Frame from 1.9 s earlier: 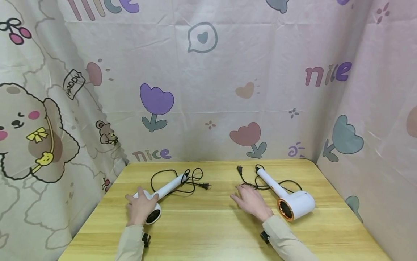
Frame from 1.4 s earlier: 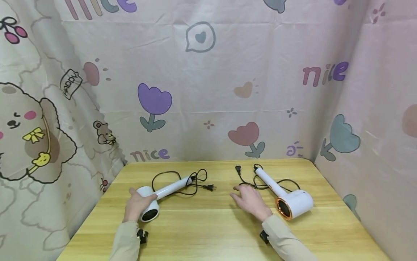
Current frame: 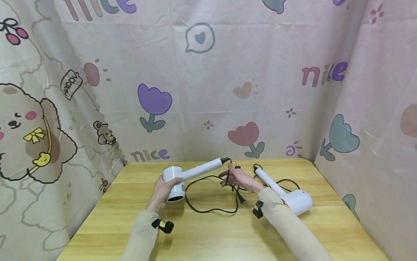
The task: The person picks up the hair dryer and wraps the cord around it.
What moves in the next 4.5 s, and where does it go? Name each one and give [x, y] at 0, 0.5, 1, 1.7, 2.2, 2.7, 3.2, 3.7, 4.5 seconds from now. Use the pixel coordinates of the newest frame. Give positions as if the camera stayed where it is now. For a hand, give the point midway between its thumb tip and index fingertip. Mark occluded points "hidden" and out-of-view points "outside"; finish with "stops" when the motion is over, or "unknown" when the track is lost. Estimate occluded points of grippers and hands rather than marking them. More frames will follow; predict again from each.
white hair dryer with black cord: [187, 175] [181, 169] [180, 167] [193, 175] [193, 178] [194, 179] [192, 174] [191, 172] [194, 174]
left hand: [171, 178] [164, 174] [163, 172] [176, 174] [175, 174] [175, 175] [174, 175] [174, 174] [177, 177]
right hand: [220, 171] [226, 162] [224, 161] [224, 170] [220, 172] [219, 179] [219, 169] [220, 167] [224, 174]

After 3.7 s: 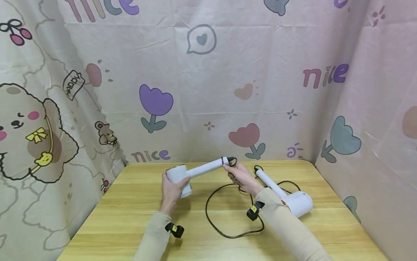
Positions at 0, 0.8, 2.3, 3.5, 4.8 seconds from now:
white hair dryer with black cord: [192, 173] [195, 175] [194, 177] [195, 172] [200, 180]
left hand: [175, 174] [178, 177] [177, 177] [180, 174] [184, 177]
right hand: [221, 168] [225, 175] [220, 171] [233, 181] [231, 159]

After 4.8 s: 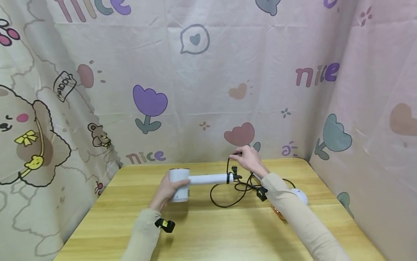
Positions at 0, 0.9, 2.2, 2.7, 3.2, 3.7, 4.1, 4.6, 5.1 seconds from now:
white hair dryer with black cord: [195, 180] [193, 176] [188, 170] [193, 174] [193, 177] [191, 175] [189, 172] [186, 168] [184, 166]
left hand: [179, 178] [176, 173] [171, 169] [176, 172] [176, 172] [172, 171] [169, 170] [166, 168] [166, 168]
right hand: [226, 158] [220, 159] [229, 173] [230, 160] [223, 160] [218, 164] [218, 164] [221, 169] [224, 177]

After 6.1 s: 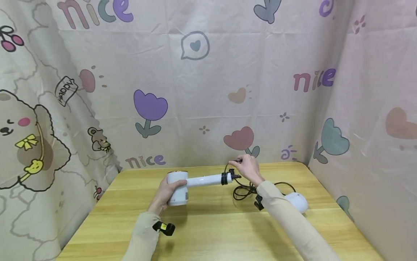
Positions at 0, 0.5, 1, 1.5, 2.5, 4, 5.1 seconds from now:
white hair dryer with black cord: [194, 182] [192, 185] [191, 182] [189, 178] [183, 169] [196, 181] [192, 177]
left hand: [176, 178] [175, 181] [173, 177] [170, 174] [166, 171] [181, 180] [172, 174]
right hand: [229, 166] [224, 165] [220, 164] [218, 169] [230, 177] [235, 170] [221, 170]

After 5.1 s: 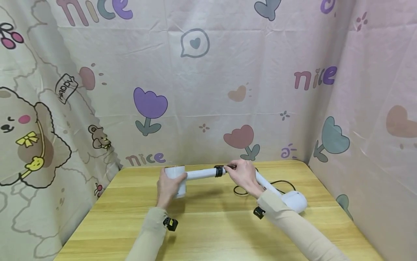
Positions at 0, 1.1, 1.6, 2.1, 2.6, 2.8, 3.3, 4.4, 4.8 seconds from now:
white hair dryer with black cord: [192, 175] [183, 167] [191, 171] [198, 179] [200, 183] [201, 185] [199, 183] [192, 174] [189, 171]
left hand: [172, 172] [167, 170] [176, 171] [184, 178] [187, 181] [187, 180] [182, 179] [173, 172] [170, 171]
right hand: [220, 168] [225, 180] [233, 178] [235, 166] [232, 161] [229, 157] [224, 157] [221, 168] [221, 173]

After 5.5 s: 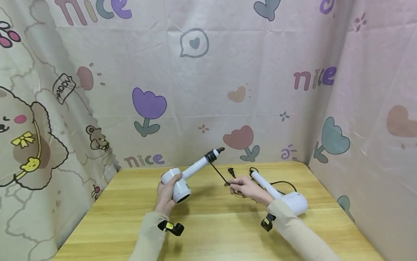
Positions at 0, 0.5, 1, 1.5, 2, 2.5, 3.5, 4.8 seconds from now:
white hair dryer with black cord: [187, 173] [192, 175] [197, 182] [196, 185] [196, 185] [194, 181] [184, 171] [197, 191]
left hand: [171, 176] [177, 177] [182, 182] [180, 182] [179, 182] [175, 177] [166, 172] [181, 184]
right hand: [223, 187] [233, 186] [236, 166] [225, 160] [219, 166] [218, 173] [217, 173] [219, 179]

